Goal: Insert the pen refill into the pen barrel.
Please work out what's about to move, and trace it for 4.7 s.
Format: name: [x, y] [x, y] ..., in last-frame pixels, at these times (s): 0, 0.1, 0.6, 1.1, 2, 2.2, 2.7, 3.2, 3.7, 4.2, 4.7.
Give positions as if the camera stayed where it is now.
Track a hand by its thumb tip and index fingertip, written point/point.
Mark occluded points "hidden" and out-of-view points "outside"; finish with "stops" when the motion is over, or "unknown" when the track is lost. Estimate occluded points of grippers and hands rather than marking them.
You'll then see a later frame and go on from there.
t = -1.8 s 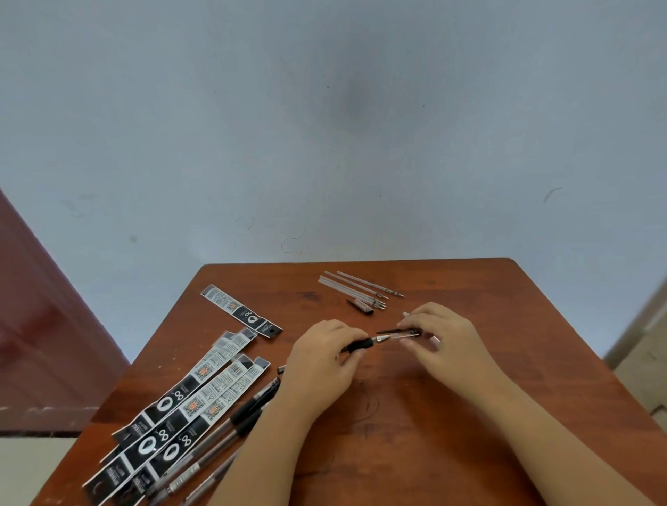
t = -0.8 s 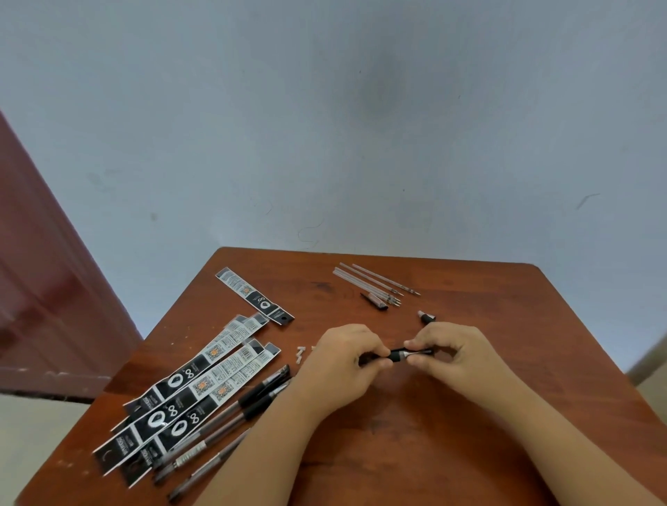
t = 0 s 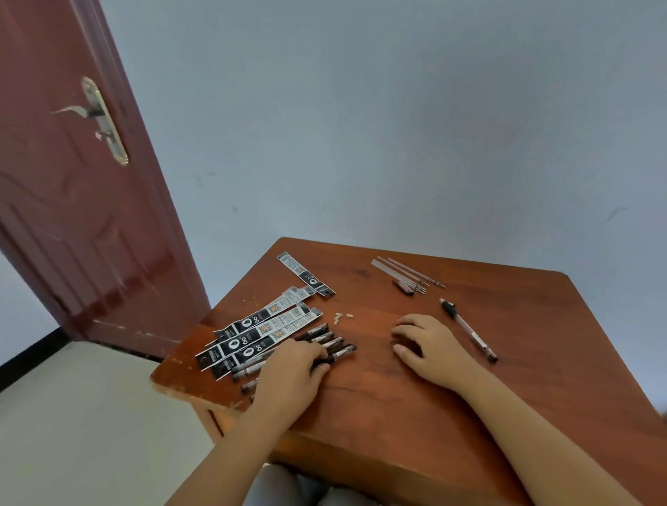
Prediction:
clear pen with black grip: [321, 362] [321, 362] [306, 359] [296, 358] stops
pen cap with black clip: [344, 352] [342, 353] [329, 349] stops
black and white refill packet: [305, 275] [305, 275] [305, 275] [305, 275] [305, 275] [302, 274] [337, 282] [339, 278] [367, 284] [404, 307] [415, 318]
left hand: [333, 348]/[335, 338] [329, 350]/[331, 338] [310, 359]/[314, 348] [326, 326]/[318, 294] [317, 303]/[307, 286] [312, 301]/[305, 285] [311, 302]/[304, 286] [307, 288]/[304, 272] [347, 264]/[341, 259] [412, 291]/[419, 288] [426, 319]/[430, 316]
right hand: [390, 340]/[385, 322] [390, 340]/[385, 322] [391, 340]/[385, 323] [391, 341]/[384, 323] [354, 282]/[358, 275] [316, 286]/[323, 275] [346, 281]/[361, 284] [356, 282]/[351, 277] [379, 312]/[376, 302] [453, 278]/[441, 274] [453, 312]/[431, 305]

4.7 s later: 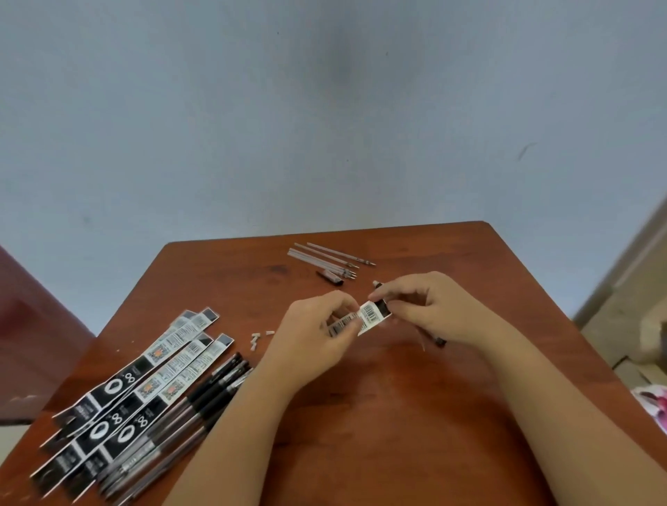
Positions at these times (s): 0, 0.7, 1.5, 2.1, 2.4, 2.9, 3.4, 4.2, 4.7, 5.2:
black and white refill packet: [346, 324] [339, 321] [315, 309] [229, 354] [183, 464] [148, 378] [118, 370] stops
black ink refill: hidden hidden [377, 282] [340, 274] [307, 326] [305, 333] [313, 332] [302, 355] [244, 367] [132, 385]
tiny white refill tip protector: hidden hidden hidden hidden hidden hidden hidden [344, 350] [310, 360] [252, 339]
left hand: [360, 317]/[364, 312] [361, 326]/[362, 319] [338, 316]/[332, 305] [255, 322]/[249, 306] [252, 432]/[239, 408] [185, 344]/[171, 333] [316, 345]/[313, 324] [320, 343]/[328, 342] [256, 355]/[263, 367] [144, 367]/[170, 353]
right hand: [389, 301]/[363, 299] [376, 305]/[360, 309] [409, 263]/[408, 267] [387, 285]/[395, 285] [351, 327]/[358, 332] [349, 332]/[355, 336] [350, 333]/[354, 336] [339, 357]/[340, 360] [308, 361]/[315, 363] [250, 336]/[252, 326]

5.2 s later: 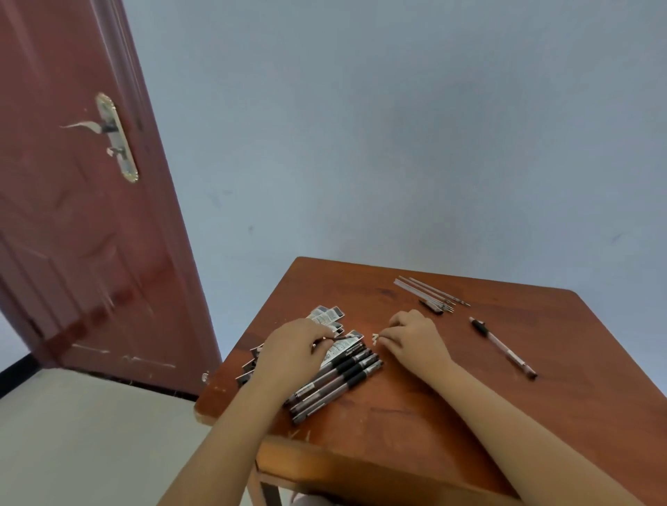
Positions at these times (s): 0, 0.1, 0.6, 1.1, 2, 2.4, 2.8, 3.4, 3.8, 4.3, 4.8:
black ink refill: [318, 340] [316, 341] [354, 337] [431, 327] [415, 300] [415, 301] [419, 301] [442, 315] hidden hidden hidden
clear pen barrel with black grip: [503, 348] [503, 348] [503, 348] [495, 338] [490, 335] [492, 335] [495, 334] [486, 335] [456, 330] [438, 318] [442, 329]
left hand: [331, 329]/[339, 326] [329, 327]/[339, 321] [360, 323]/[371, 316] [437, 310]/[441, 306] [408, 292]/[415, 293] [406, 290]/[413, 292] [408, 292]/[415, 293] [457, 322]/[466, 320] [435, 298]/[448, 306] [457, 304]/[452, 304] [450, 316]/[454, 307]
right hand: [378, 334]/[376, 328] [378, 347]/[378, 343] [403, 349]/[402, 344] [487, 326]/[483, 309] [481, 337]/[472, 327] [484, 338]/[475, 329] [486, 338]/[477, 328] [475, 342]/[469, 336] [482, 331]/[474, 330] [469, 316]/[475, 310] [482, 324]/[476, 322]

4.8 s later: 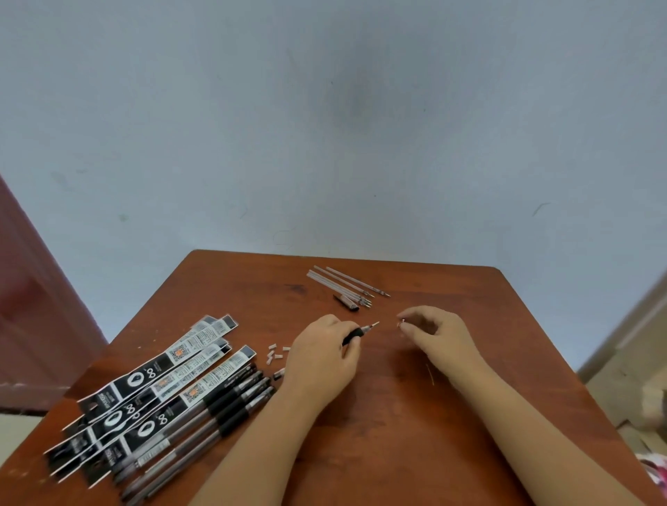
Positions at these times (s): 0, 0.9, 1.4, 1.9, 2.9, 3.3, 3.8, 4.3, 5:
clear pen barrel with black grip: [348, 338] [355, 348] [353, 349] [352, 349] [354, 348] [354, 350] [338, 338] [312, 319] [341, 333]
silver pen tip cone: [401, 322] [386, 341] [385, 341] [383, 342] [385, 343] [388, 345] [362, 331] [329, 307] [364, 328]
pen cap with black clip: [346, 303] [346, 303] [346, 303] [346, 303] [346, 303] [346, 303] [346, 303] [343, 302] [389, 332]
left hand: [359, 320]/[366, 307] [370, 338]/[378, 329] [372, 339]/[378, 330] [372, 338]/[380, 328] [371, 346]/[379, 330] [370, 346]/[380, 332] [349, 322]/[357, 305] [311, 309]/[316, 295] [344, 321]/[352, 306]
right hand: [399, 322]/[391, 322] [384, 340]/[385, 338] [384, 338]/[384, 338] [383, 340]/[378, 339] [382, 339]/[375, 340] [381, 344]/[372, 346] [378, 332]/[374, 310] [342, 290]/[350, 290] [390, 334]/[381, 324]

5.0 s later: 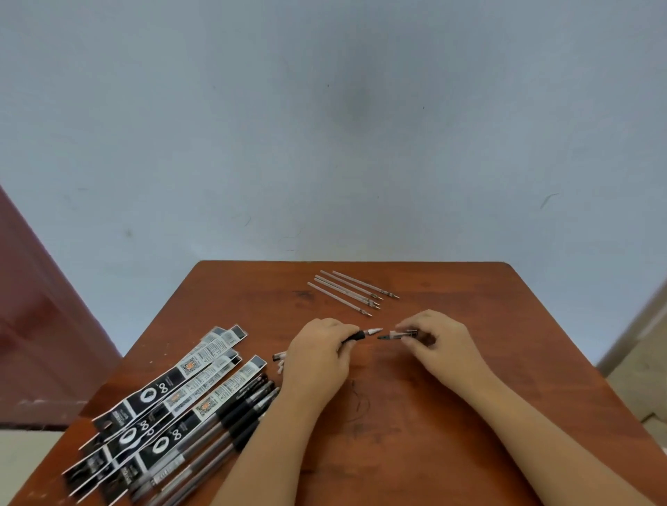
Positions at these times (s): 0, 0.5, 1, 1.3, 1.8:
clear pen barrel with black grip: [350, 338] [358, 346] [366, 354] stops
silver pen tip cone: [373, 332] [384, 340] hidden hidden hidden
pen cap with black clip: [399, 335] [400, 339] [403, 355] [403, 358] [394, 352]
left hand: [353, 326]/[360, 310] [366, 332]/[374, 314] [377, 351]/[382, 334] [370, 368]/[378, 358] [373, 341]/[373, 328]
right hand: [400, 337]/[391, 327] [396, 343]/[385, 334] [394, 360]/[388, 350] [394, 367]/[388, 359] [387, 359]/[382, 350]

